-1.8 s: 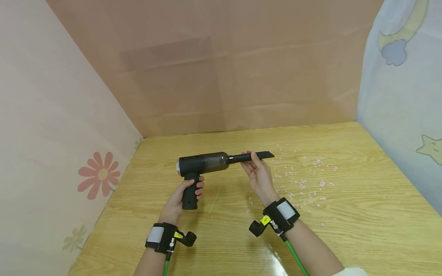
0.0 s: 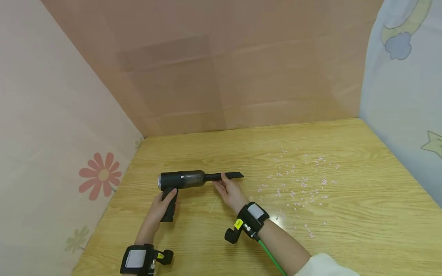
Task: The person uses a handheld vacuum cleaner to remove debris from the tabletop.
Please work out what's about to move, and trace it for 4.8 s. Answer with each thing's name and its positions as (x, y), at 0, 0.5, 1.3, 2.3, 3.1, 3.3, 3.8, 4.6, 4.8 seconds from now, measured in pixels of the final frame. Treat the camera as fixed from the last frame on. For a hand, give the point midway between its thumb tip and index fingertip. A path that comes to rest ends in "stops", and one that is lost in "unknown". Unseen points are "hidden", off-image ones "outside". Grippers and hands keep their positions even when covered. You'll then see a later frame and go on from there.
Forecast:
black handheld vacuum cleaner: hidden (188, 178) (188, 174) (171, 191) (148, 211) (144, 214) (143, 216) (136, 214) (140, 209)

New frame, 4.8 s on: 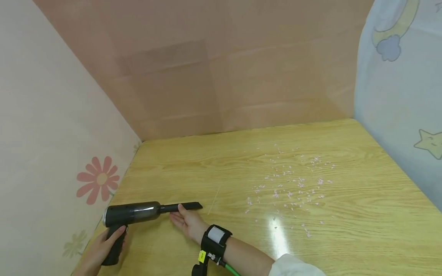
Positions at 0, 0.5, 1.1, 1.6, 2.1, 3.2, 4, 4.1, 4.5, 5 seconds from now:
black handheld vacuum cleaner: (138, 212) (156, 208) (178, 208) (186, 209) (187, 209) (190, 204) (193, 202) (191, 203) (184, 212) (186, 220)
left hand: (126, 232) (144, 226) (166, 226) (175, 227) (176, 227) (181, 223) (184, 219) (182, 221) (174, 232) (174, 240)
right hand: (179, 209) (195, 208) (218, 211) (226, 211) (228, 210) (229, 203) (231, 200) (230, 202) (226, 213) (229, 224)

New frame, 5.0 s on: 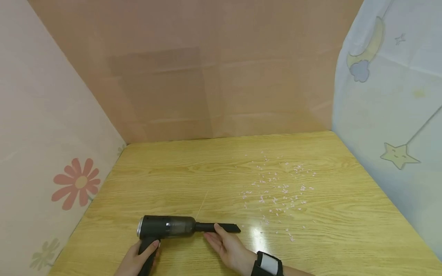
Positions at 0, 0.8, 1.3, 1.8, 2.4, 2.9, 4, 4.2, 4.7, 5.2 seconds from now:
black handheld vacuum cleaner: (173, 226) (184, 216) (186, 211) (186, 209) (185, 206) (183, 202) (192, 198) (194, 196) (196, 195) (191, 194)
left hand: (160, 247) (173, 236) (177, 230) (177, 229) (175, 225) (174, 220) (184, 215) (186, 214) (188, 212) (183, 212)
right hand: (217, 230) (225, 217) (226, 210) (225, 207) (223, 203) (221, 198) (229, 195) (231, 194) (233, 192) (227, 190)

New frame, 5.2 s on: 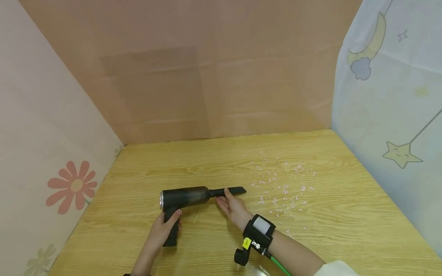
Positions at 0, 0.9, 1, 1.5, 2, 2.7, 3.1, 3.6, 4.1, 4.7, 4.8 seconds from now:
black handheld vacuum cleaner: (189, 196) (186, 194) (185, 194) (181, 189) (178, 187) (183, 182) (186, 178) (188, 176) (185, 174) (188, 169) (188, 169)
left hand: (182, 215) (179, 212) (178, 212) (174, 207) (173, 205) (177, 199) (180, 195) (182, 193) (182, 190) (185, 186) (185, 185)
right hand: (226, 192) (222, 190) (220, 190) (215, 184) (212, 181) (216, 177) (218, 175) (219, 173) (215, 169) stops

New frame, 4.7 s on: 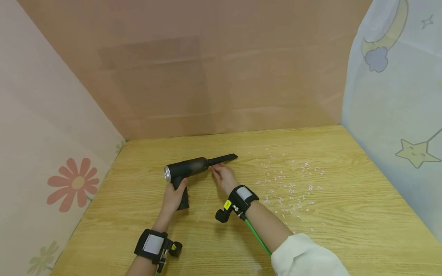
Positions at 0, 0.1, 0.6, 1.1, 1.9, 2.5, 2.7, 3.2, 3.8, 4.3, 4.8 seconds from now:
black handheld vacuum cleaner: (191, 167) (191, 167) (193, 165) (201, 163) (203, 162) (207, 161) (204, 162) (203, 166) (200, 166) (188, 168) (191, 165)
left hand: (187, 184) (188, 184) (189, 182) (196, 179) (199, 178) (202, 177) (199, 178) (199, 182) (195, 183) (184, 185) (186, 183)
right hand: (220, 165) (220, 165) (226, 164) (232, 164) (235, 159) (235, 157) (234, 161) (235, 166) (230, 167) (221, 168) (223, 165)

